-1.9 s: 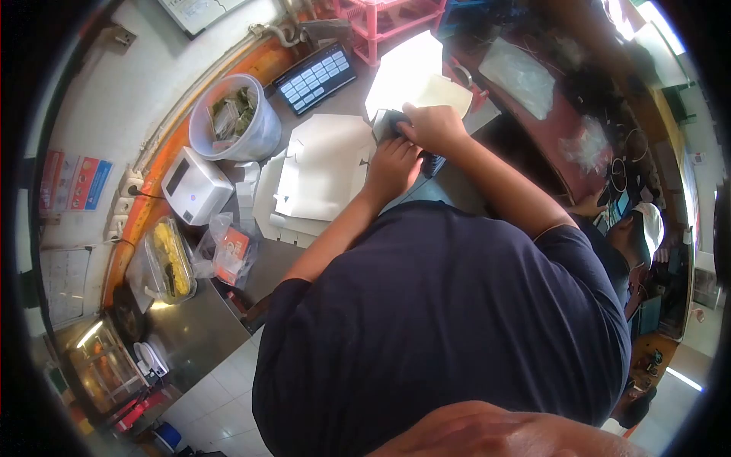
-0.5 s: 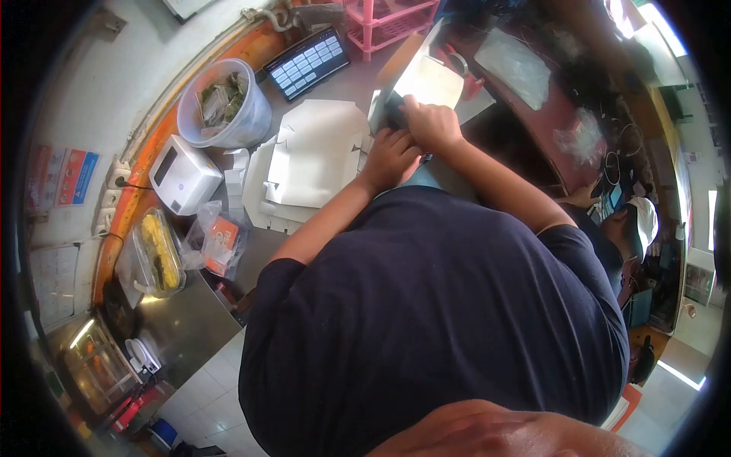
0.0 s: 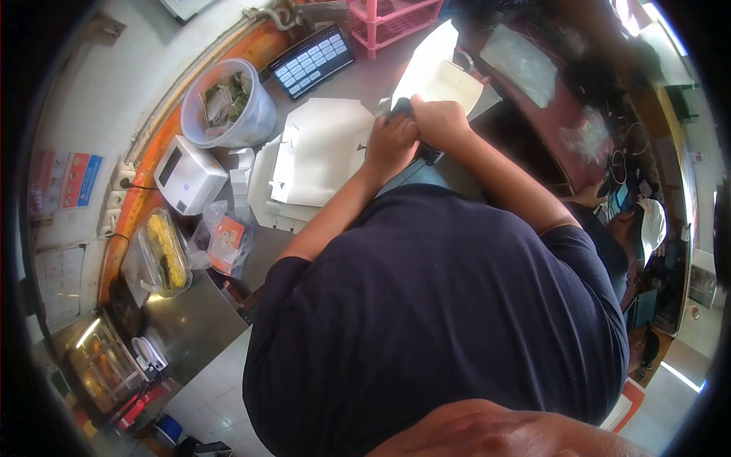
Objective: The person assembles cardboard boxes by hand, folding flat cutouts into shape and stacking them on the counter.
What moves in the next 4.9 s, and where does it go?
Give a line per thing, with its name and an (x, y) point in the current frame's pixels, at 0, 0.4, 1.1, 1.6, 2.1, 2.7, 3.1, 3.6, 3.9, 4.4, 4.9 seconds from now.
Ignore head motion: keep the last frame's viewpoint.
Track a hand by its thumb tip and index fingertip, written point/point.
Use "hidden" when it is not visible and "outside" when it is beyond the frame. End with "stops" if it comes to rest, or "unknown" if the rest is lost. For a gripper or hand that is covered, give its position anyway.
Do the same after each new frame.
stack of nested blue cardboard boxes: (429, 153) (437, 152) (456, 143) (461, 140) (462, 132) (463, 106) (431, 99) (430, 96) (446, 109) (456, 98) (443, 104)
blue cardboard box with white interior: (439, 82) (443, 85) (454, 94) (462, 94) (468, 91) (470, 61) (420, 68) (416, 64) (444, 57) (455, 58) (443, 64)
left hand: (418, 135)/(417, 132) (420, 140)/(420, 130) (424, 151)/(423, 122) (433, 150)/(413, 113) (408, 112)/(400, 98) (367, 182)/(356, 168) (364, 146)/(354, 143) (409, 93)/(402, 100) (432, 115)/(405, 98) (400, 98)/(397, 97) (383, 79)/(389, 87)
right hand: (420, 121)/(421, 109) (418, 127)/(420, 117) (456, 76)/(458, 80) (466, 76)/(458, 79) (481, 85)/(470, 85) (471, 110)/(475, 96) (443, 141)/(451, 133) (455, 112)/(464, 109) (462, 141)/(471, 125) (482, 79)/(469, 83) (475, 75)/(456, 85)

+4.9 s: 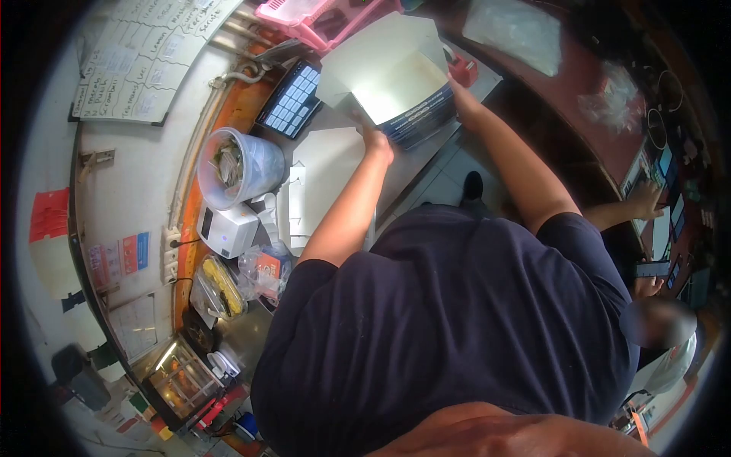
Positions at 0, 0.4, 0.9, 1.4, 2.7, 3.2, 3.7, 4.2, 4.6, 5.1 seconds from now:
blue cardboard box with white interior: hidden hidden hidden (326, 188) (270, 212) (269, 230) (330, 246) (499, 316) (544, 360) (509, 365)
left hand: (353, 109)/(369, 107) (360, 108)/(375, 106) (368, 106)/(380, 114) (367, 213)/(355, 201) (273, 224)/(265, 197) (256, 247)/(261, 215) (326, 263)/(327, 229) (503, 337)/(509, 316) (539, 379)/(551, 365) (490, 387)/(489, 374)
right hand: (447, 71)/(437, 84) (445, 75)/(435, 81) (437, 81)/(433, 83) (481, 99)/(477, 100) (282, 161)/(279, 142) (298, 255)/(287, 241) (397, 305)/(381, 278) (511, 357)/(520, 356) (538, 378)/(552, 379) (529, 382)/(549, 370)

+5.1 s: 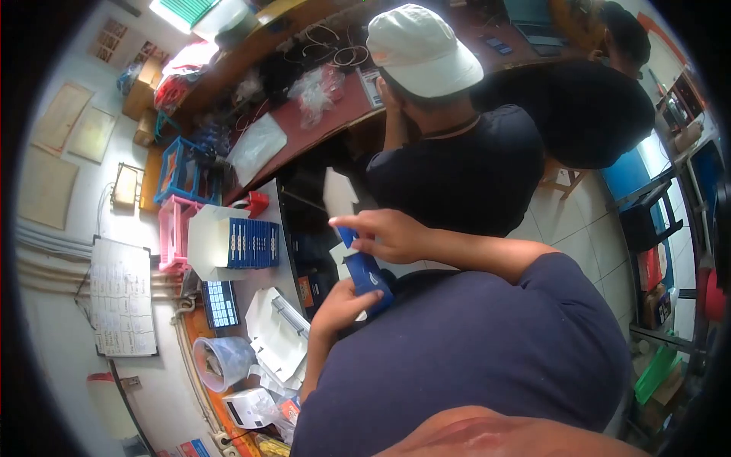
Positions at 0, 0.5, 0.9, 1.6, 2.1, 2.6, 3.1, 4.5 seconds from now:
blue cardboard box with white interior: (361, 265) (315, 263) (319, 249) (314, 230) (292, 222) (296, 236) (302, 236) (356, 260)
left hand: (380, 294)/(379, 290) (325, 278)/(287, 274) (329, 270)/(316, 260) (317, 266)/(315, 251) (266, 265)/(282, 245) (279, 266)/(247, 256) (333, 260)/(272, 231) (355, 308)/(358, 255)
right hand: (356, 246)/(336, 221) (330, 225)/(331, 216) (325, 227)/(325, 215) (332, 237)/(329, 235) (332, 232)/(332, 236) (346, 252)/(331, 245) (337, 236)/(323, 227) (342, 220)/(330, 215)

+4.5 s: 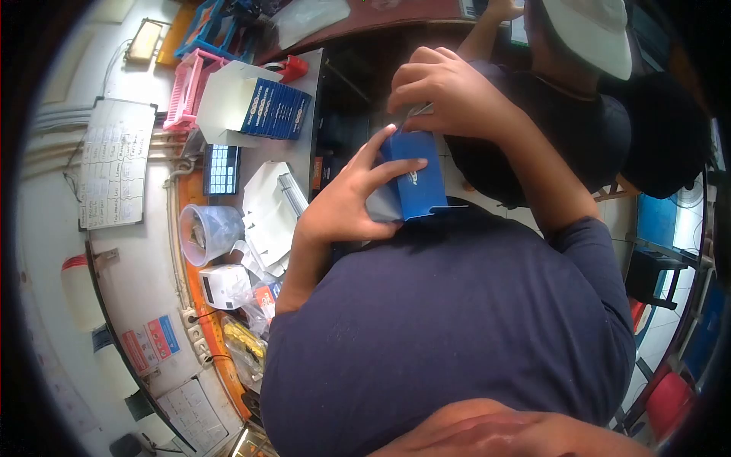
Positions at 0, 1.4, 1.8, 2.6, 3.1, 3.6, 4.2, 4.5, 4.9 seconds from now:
blue cardboard box with white interior: (233, 103) (233, 103) (233, 103) (233, 103) (233, 103) (233, 103) (233, 103) (233, 103) (250, 105)
blue cardboard box with white interior: (411, 171) (380, 116) (366, 109) (407, 174) (398, 135) (303, 113) (216, 95) (199, 98) (198, 77)
left hand: (392, 229)/(420, 168) (407, 151)/(399, 122) (388, 149)/(383, 125) (406, 227)/(411, 194) (394, 193)/(398, 169) (332, 156)/(319, 136) (248, 126)/(224, 115) (233, 110)/(194, 109) (247, 128)/(240, 132)
right hand: (414, 117)/(402, 106) (414, 134)/(401, 135) (402, 129)/(415, 127) (419, 139)/(424, 124) (402, 140)/(412, 136) (292, 113)/(299, 107) (211, 115)/(217, 105) (195, 114)/(210, 103) (186, 82)/(194, 69)

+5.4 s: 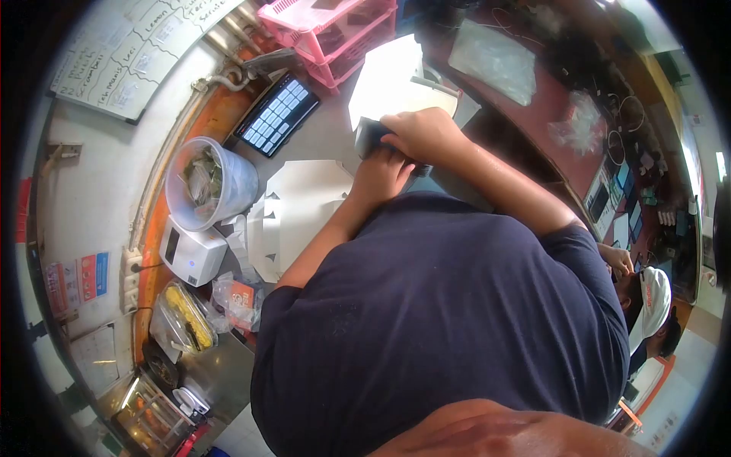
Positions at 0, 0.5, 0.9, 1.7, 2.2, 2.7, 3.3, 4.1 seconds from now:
stack of nested blue cardboard boxes: (420, 169) (423, 169) (423, 170) (423, 170) (429, 149) (427, 146) (415, 145) (424, 142)
blue cardboard box with white interior: hidden hidden hidden hidden (304, 219) (304, 219) (304, 219) (291, 234)
left hand: (411, 170)/(406, 155) (407, 170)/(408, 161) (410, 171)/(411, 163) (407, 170)/(397, 151) (395, 138)/(379, 122) (392, 135)/(376, 111) (351, 238)/(335, 224) (270, 217)/(263, 222)
right hand: (389, 140)/(394, 127) (400, 143)/(393, 132) (387, 138)/(394, 131) (401, 149)/(404, 138) (436, 78)/(433, 73) (441, 80)/(438, 75) (423, 108)/(424, 99) (435, 124)/(433, 115)

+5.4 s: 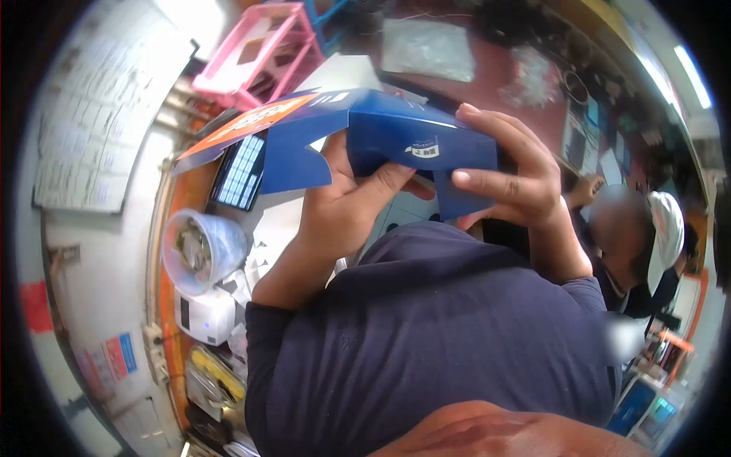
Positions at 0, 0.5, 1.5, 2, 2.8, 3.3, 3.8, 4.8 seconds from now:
blue cardboard box with white interior: (383, 137) (548, 196) (578, 283) (572, 262) (518, 254) (534, 279) (529, 278) (546, 235)
left hand: (407, 159)/(397, 105) (543, 222)/(549, 193) (541, 297)/(557, 293) (531, 288)/(552, 281) (486, 284)/(499, 253) (499, 300)/(524, 265) (499, 294)/(519, 262) (492, 263)/(526, 261)
right hand: (463, 231)/(451, 177) (551, 238)/(575, 221) (595, 288)/(596, 272) (562, 291)/(562, 275) (545, 307)/(545, 269) (538, 316)/(536, 297) (538, 313)/(543, 307) (562, 215)/(552, 207)

